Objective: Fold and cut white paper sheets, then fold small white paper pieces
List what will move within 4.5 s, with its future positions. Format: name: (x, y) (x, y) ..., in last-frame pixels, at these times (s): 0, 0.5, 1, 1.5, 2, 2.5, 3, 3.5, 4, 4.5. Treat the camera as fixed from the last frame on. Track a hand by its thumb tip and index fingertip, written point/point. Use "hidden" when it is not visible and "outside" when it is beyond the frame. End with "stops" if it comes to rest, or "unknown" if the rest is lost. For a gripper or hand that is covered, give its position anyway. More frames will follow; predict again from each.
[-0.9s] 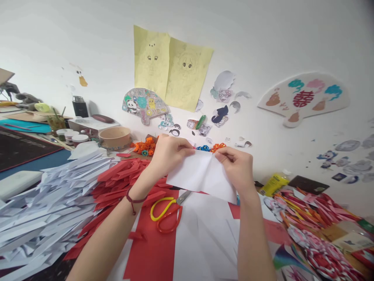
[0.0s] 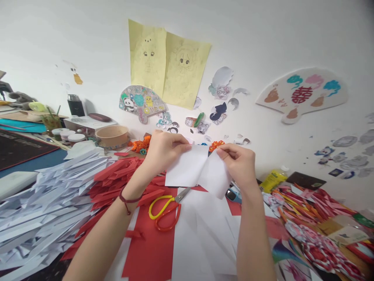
white paper piece: (187, 167) (185, 160) (186, 153) (188, 150) (189, 150) (188, 143) (188, 140) (188, 139) (176, 130) (192, 141)
white paper piece: hidden hidden hidden hidden hidden (222, 151) (220, 149) (221, 142) (237, 141) (218, 143)
left hand: (191, 146)/(190, 148) (186, 142)/(185, 143) (184, 140)/(180, 146) (185, 138)/(184, 143) (186, 138)/(184, 142) (183, 134)/(182, 140) (187, 144)/(186, 146) (186, 141)/(184, 144) (177, 135)/(173, 139) (191, 143)/(186, 144)
right hand: (217, 151)/(216, 152) (224, 154)/(224, 154) (223, 146)/(222, 149) (222, 146)/(223, 147) (223, 145)/(224, 146) (228, 144)/(229, 146) (223, 147)/(221, 144) (219, 149)/(221, 155) (231, 146)/(233, 150) (215, 145)/(208, 152)

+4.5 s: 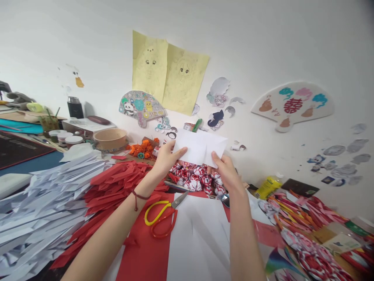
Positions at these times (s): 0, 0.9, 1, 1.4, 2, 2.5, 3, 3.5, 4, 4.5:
white paper piece: (191, 147) (192, 150) (194, 151) (195, 150) (206, 144) (197, 156) (196, 155) (197, 156) (197, 160) (194, 162)
white paper piece: (215, 149) (202, 222) stops
left hand: (189, 148)/(185, 150) (185, 145)/(183, 151) (187, 146)/(183, 153) (186, 146)/(187, 146) (202, 161)/(205, 147) (196, 150)/(196, 152) (196, 150)/(195, 152) (199, 152)/(196, 153) stops
right hand: (212, 151)/(206, 157) (209, 161)/(199, 166) (211, 156)/(200, 159) (204, 153)/(204, 165) (204, 150)/(206, 164) (205, 152)/(204, 166) (204, 152)/(204, 164) (205, 152)/(204, 164) (204, 155)/(206, 167) (202, 158)/(205, 172)

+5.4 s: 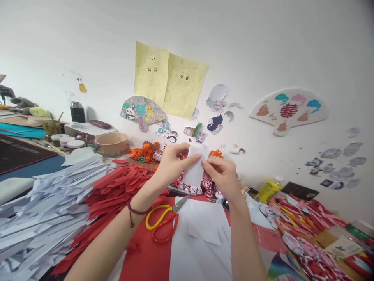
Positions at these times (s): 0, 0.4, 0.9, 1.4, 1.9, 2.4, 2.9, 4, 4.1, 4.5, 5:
white paper piece: (195, 166) (197, 168) (199, 170) (201, 169) (200, 166) (202, 166) (203, 164) (208, 161) (210, 161) (210, 159) (216, 157)
left hand: (202, 155)/(199, 157) (196, 149)/(194, 157) (195, 147)/(194, 157) (199, 151)/(192, 164) (198, 151)/(187, 163) (199, 152)/(186, 164) (201, 154)/(188, 166) (204, 157)/(191, 170) (205, 159)/(191, 170) (204, 158)/(192, 170) (206, 161)/(199, 174)
right hand: (203, 161)/(205, 175) (203, 162)/(210, 176) (205, 163)/(213, 178) (208, 161)/(216, 177) (207, 160)/(214, 176) (209, 159)/(214, 175) (211, 158)/(217, 173) (217, 156)/(221, 172) (217, 156)/(220, 172) (218, 155)/(220, 171) (225, 153)/(225, 170)

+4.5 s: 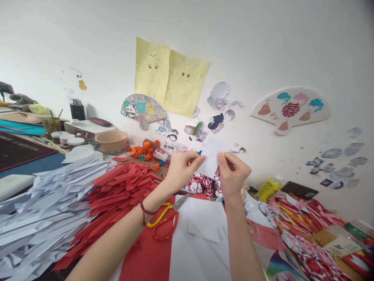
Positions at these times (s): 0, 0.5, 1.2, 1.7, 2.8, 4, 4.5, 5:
white paper piece: (212, 158) (218, 156) (218, 155) (207, 154) (214, 164) (197, 176) (201, 182) (192, 168)
left hand: (206, 156)/(194, 169) (208, 160)/(200, 172) (207, 162)/(199, 175) (198, 150)/(196, 159) (199, 163)/(200, 169) (198, 156)/(191, 165) (201, 157)/(192, 168) (191, 146)/(188, 155)
right hand: (220, 154)/(221, 169) (227, 152)/(227, 168) (228, 151)/(230, 169) (207, 156)/(209, 166) (223, 153)/(221, 156) (198, 164)/(198, 167) (203, 165)/(206, 173) (202, 168)/(204, 174)

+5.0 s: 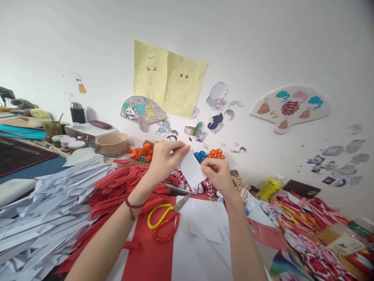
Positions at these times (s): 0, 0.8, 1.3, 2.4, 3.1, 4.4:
white paper piece: (191, 169) (172, 142) (203, 153) (200, 178) (210, 163) (200, 176)
left hand: (189, 147)/(187, 156) (161, 128)/(160, 139) (192, 148)/(191, 156) (198, 166)/(198, 170) (200, 159)/(197, 164) (199, 158)/(194, 168)
right hand: (202, 168)/(203, 174) (213, 159)/(209, 163) (204, 162)/(205, 143) (209, 162)/(200, 163) (220, 154)/(218, 156) (200, 163)/(199, 166)

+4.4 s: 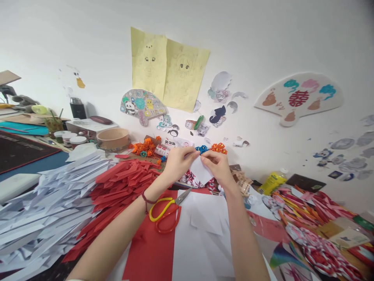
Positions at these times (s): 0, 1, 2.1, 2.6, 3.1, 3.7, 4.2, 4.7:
white paper piece: (200, 170) (199, 152) (209, 148) (208, 145) (209, 144) (210, 144) (206, 152) (215, 147)
left hand: (200, 153)/(195, 162) (191, 145)/(191, 153) (206, 157)/(207, 149) (203, 156)/(207, 153) (206, 162)/(206, 154) (197, 156)/(204, 152) (195, 147)/(192, 155) (208, 155)/(212, 146)
right hand: (201, 158)/(200, 160) (194, 161)/(197, 145) (209, 152)/(204, 142) (206, 151)/(200, 145) (211, 148)/(206, 158) (201, 153)/(200, 147) (210, 151)/(208, 146) (212, 146)/(214, 142)

